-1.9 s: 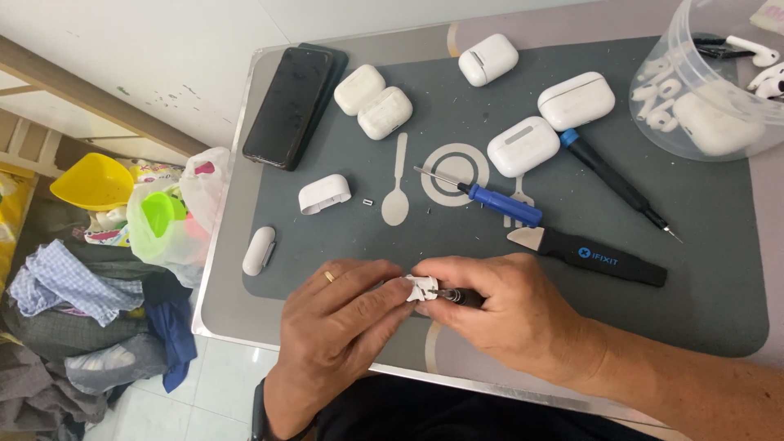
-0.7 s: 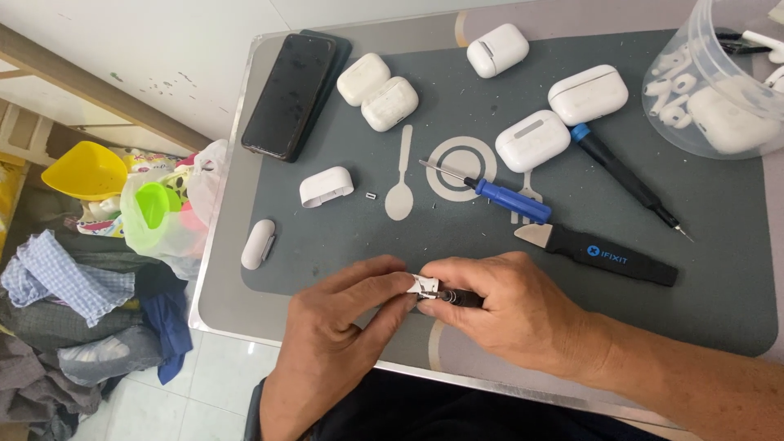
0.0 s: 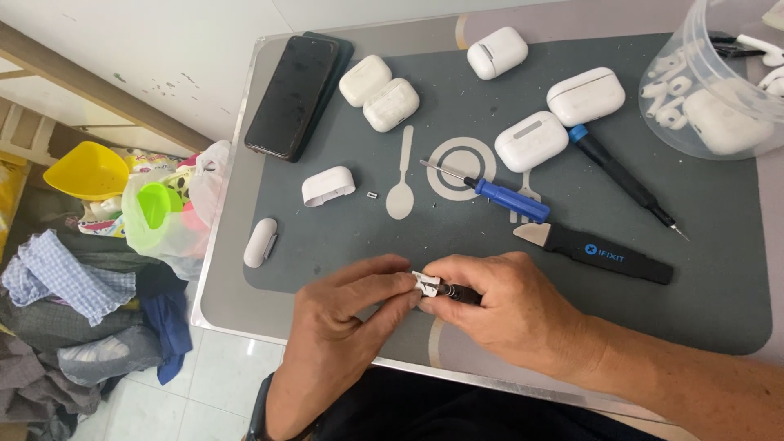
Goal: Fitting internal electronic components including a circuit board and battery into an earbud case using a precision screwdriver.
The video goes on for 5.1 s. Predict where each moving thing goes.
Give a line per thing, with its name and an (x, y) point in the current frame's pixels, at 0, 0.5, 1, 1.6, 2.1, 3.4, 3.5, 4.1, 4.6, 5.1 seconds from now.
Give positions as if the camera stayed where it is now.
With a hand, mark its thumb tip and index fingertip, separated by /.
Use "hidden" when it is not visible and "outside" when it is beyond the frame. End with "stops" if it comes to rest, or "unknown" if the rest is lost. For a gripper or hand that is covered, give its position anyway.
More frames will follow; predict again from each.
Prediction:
white earbud case insert with red circuit board: (425, 284) (425, 290) (427, 284) (426, 259) (431, 255) (432, 252) (432, 253) (424, 264) (414, 286) (411, 286)
black precision screwdriver with silver rings: (463, 294) (465, 296) (464, 295) (488, 242) (496, 225) (496, 227) (497, 228) (488, 245) (476, 267) (466, 288)
left hand: (412, 300)/(416, 282) (411, 306)/(420, 288) (418, 294)/(419, 282) (399, 283)/(387, 237) (408, 286)/(404, 252) (406, 284)/(408, 277) (402, 287)/(405, 271) (412, 295)/(398, 253) (402, 297)/(396, 268) (400, 301)/(397, 280)
right hand: (426, 304)/(423, 281) (427, 306)/(421, 287) (429, 302)/(430, 285) (439, 269)/(428, 261) (446, 252)/(429, 244) (443, 249)/(425, 249) (445, 249)/(426, 249) (440, 280)/(425, 254) (452, 284)/(437, 275) (453, 287)/(428, 276)

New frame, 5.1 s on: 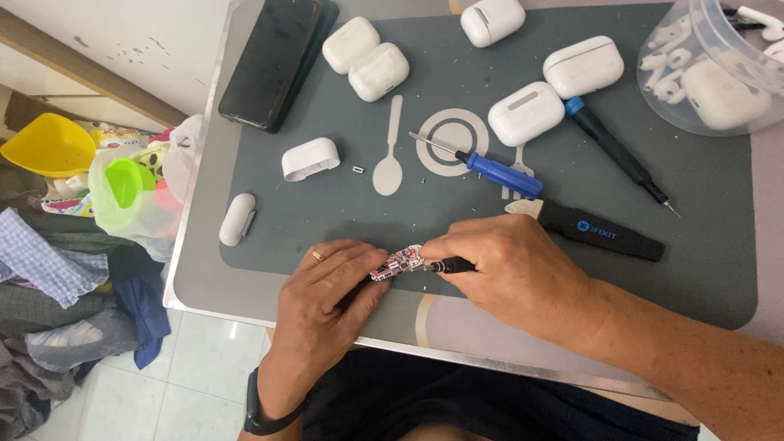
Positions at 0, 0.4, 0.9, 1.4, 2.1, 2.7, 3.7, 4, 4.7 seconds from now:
white earbud case insert with red circuit board: (398, 262) (397, 263) (397, 265) (396, 265) (402, 264) (415, 261) (394, 257) (391, 247) (393, 249)
black precision screwdriver with silver rings: (454, 265) (455, 263) (454, 260) (451, 263) (448, 243) (445, 234) (469, 224) (470, 229) (463, 222)
left hand: (386, 278)/(384, 256) (387, 276)/(384, 259) (392, 278)/(385, 256) (393, 277)/(385, 258) (386, 278)/(396, 252) (383, 284)/(389, 253) (375, 265)/(399, 256) (369, 262)/(391, 256) (407, 270)/(363, 242)
right hand: (441, 263)/(416, 252) (431, 265)/(413, 251) (432, 267)/(416, 248) (434, 267)/(417, 257) (432, 246)/(481, 261) (438, 246)/(478, 266) (445, 236)/(425, 225) (442, 240)/(424, 231) (457, 228)/(433, 201)

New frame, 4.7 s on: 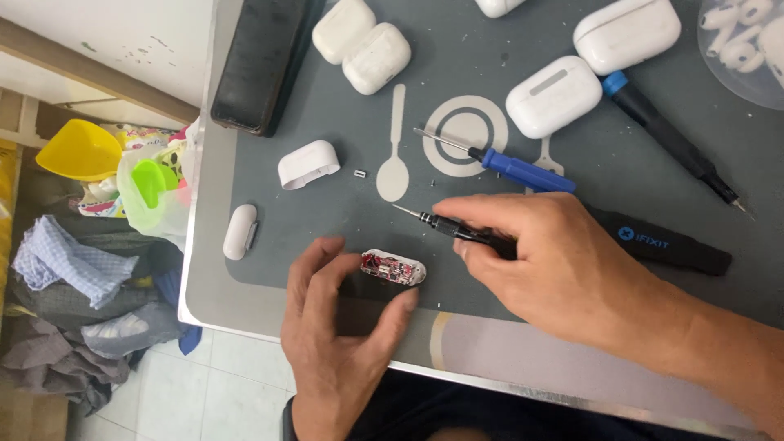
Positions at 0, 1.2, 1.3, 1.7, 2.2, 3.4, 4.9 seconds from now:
white earbud case insert with red circuit board: (393, 267) (401, 267) (402, 264) (407, 264) (409, 268) (398, 276) (397, 277)
black precision screwdriver with silver rings: (472, 234) (467, 238) (470, 238) (463, 253) (443, 254) (458, 240) (465, 233)
left hand: (410, 289)/(360, 262) (425, 300)/(378, 245) (407, 283)/(391, 254) (398, 284)/(394, 245) (411, 277)/(411, 260) (392, 306)/(368, 261) (397, 296)/(403, 276)
right hand: (464, 243)/(437, 210) (444, 252)/(453, 264) (444, 249)/(438, 249) (447, 260)/(420, 257) (440, 266)/(446, 274) (428, 257)/(441, 288) (466, 247)/(445, 221)

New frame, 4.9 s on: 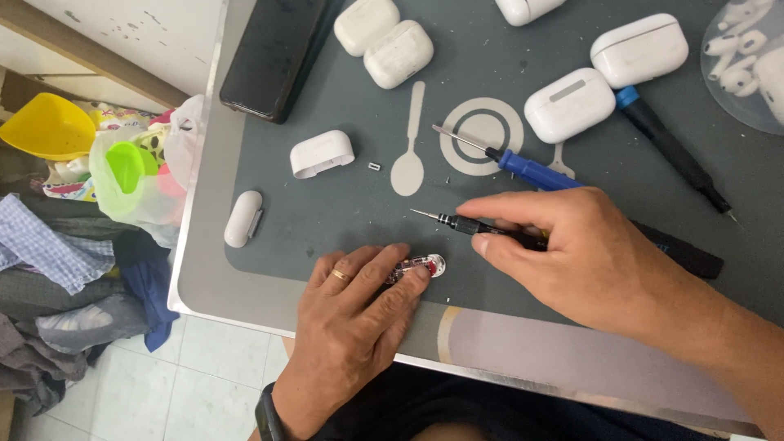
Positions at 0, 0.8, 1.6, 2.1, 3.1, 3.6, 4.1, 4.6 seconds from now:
white earbud case insert with red circuit board: (416, 268) (415, 270) (421, 291) (419, 296) (419, 277) (422, 274) (419, 270) (433, 280)
black precision screwdriver with silver rings: (483, 229) (496, 224) (481, 245) (496, 270) (487, 251) (488, 236) stops
left hand: (414, 287)/(424, 267) (395, 283)/(389, 261) (402, 300)/(398, 306) (397, 299)/(391, 305) (405, 284)/(396, 281) (418, 286)/(406, 275) (421, 284)/(411, 262) (432, 285)/(423, 271)
right hand: (485, 241)/(461, 217) (464, 242)/(484, 279) (471, 283)/(418, 279) (449, 308)/(417, 289) (454, 283)/(424, 267) (458, 267)/(428, 269) (453, 266)/(436, 283) (456, 253)/(498, 281)

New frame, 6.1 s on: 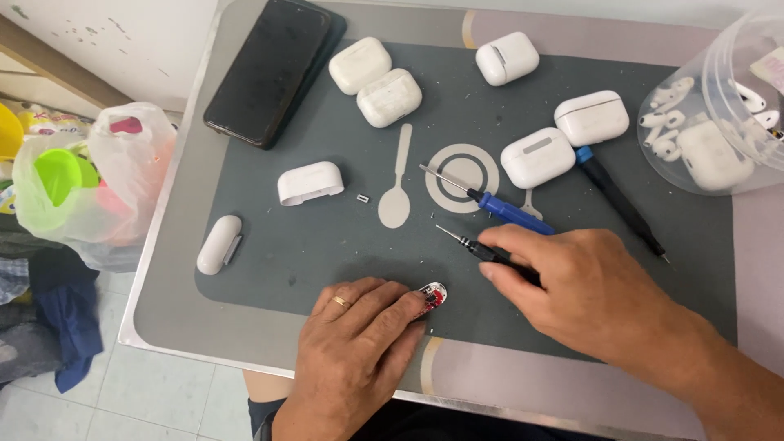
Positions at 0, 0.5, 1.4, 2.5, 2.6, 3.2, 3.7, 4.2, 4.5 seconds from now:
white earbud case insert with red circuit board: (426, 299) (424, 300) (420, 304) (425, 302) (427, 302) (422, 305) (410, 307) stops
black precision screwdriver with silver rings: (496, 257) (487, 250) (511, 295) (501, 301) (502, 301) (508, 310) (468, 339) (463, 330) (463, 329)
left hand: (422, 317)/(419, 299) (424, 318)/(417, 300) (419, 319)/(412, 295) (429, 328)/(422, 293) (431, 329)/(423, 294) (425, 329)/(415, 292) (401, 347)/(385, 305) (402, 344)/(390, 309) (404, 342)/(391, 309)
right hand: (491, 269)/(486, 245) (480, 253)/(474, 235) (525, 308)/(503, 294) (509, 316)/(500, 320) (508, 317)/(498, 321) (518, 318)/(505, 326) (484, 338)/(464, 356) (472, 331)/(462, 356) (473, 329)/(467, 357)

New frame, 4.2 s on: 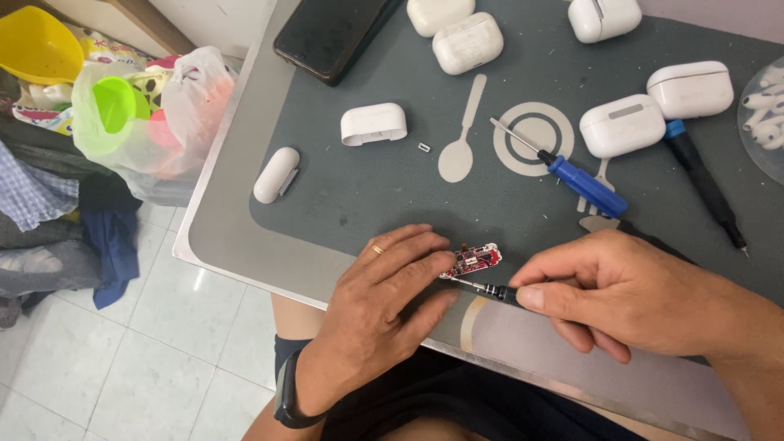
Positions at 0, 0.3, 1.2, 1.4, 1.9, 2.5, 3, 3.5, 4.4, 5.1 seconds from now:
black precision screwdriver with silver rings: (513, 295) (514, 294) (521, 297) (518, 294) (516, 298) (514, 297) (510, 295) (510, 296) (623, 294) (604, 276)
left hand: (456, 295)/(451, 257) (458, 292)/(452, 258) (459, 293)/(452, 257) (459, 289)/(454, 257) (459, 291)/(454, 258) (460, 294)/(455, 268) (459, 289)/(450, 267) (450, 286)/(453, 271) (453, 278)/(451, 264) (450, 277)/(447, 266)
right hand: (524, 296)/(507, 321) (525, 295)/(512, 322) (525, 318)/(500, 288) (523, 309)/(496, 310) (519, 313)/(513, 341) (516, 312)/(499, 329) (511, 311)/(495, 327) (507, 314)/(511, 335) (619, 277)/(625, 296) (590, 281)/(596, 277)

